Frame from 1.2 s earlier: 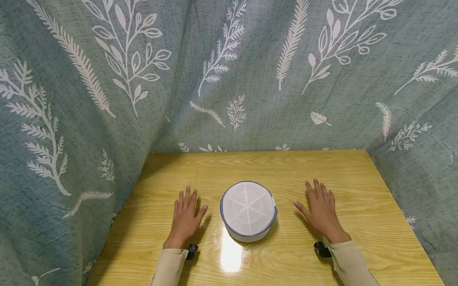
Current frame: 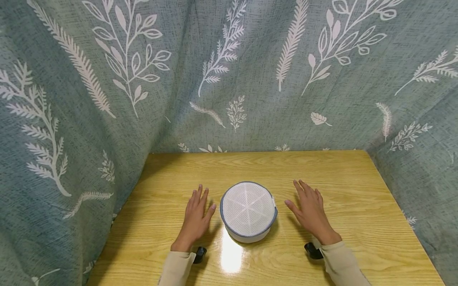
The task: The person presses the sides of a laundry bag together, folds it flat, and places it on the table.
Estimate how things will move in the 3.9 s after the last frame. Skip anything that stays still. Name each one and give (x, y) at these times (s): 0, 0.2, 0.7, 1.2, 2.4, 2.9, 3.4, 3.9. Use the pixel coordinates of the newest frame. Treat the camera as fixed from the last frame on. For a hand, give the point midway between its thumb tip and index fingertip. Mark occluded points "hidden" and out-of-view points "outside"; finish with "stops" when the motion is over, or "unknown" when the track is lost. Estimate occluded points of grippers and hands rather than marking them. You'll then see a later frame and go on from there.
left hand: (206, 196) (207, 196) (214, 197) (219, 200) (221, 202) (222, 204) (222, 206) (222, 208)
right hand: (283, 191) (281, 191) (274, 191) (266, 195) (264, 200) (264, 201) (264, 204) (263, 205)

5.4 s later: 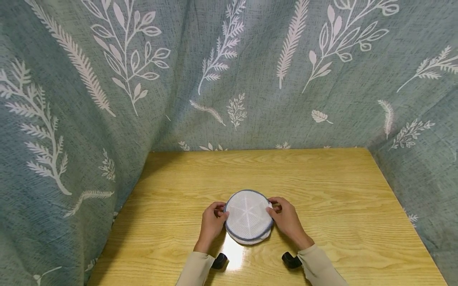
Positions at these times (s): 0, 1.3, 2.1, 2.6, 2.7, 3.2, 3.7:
left hand: (222, 207) (239, 224) unknown
right hand: (261, 204) (246, 226) (245, 228) (245, 228) (245, 228) (245, 228) (245, 232)

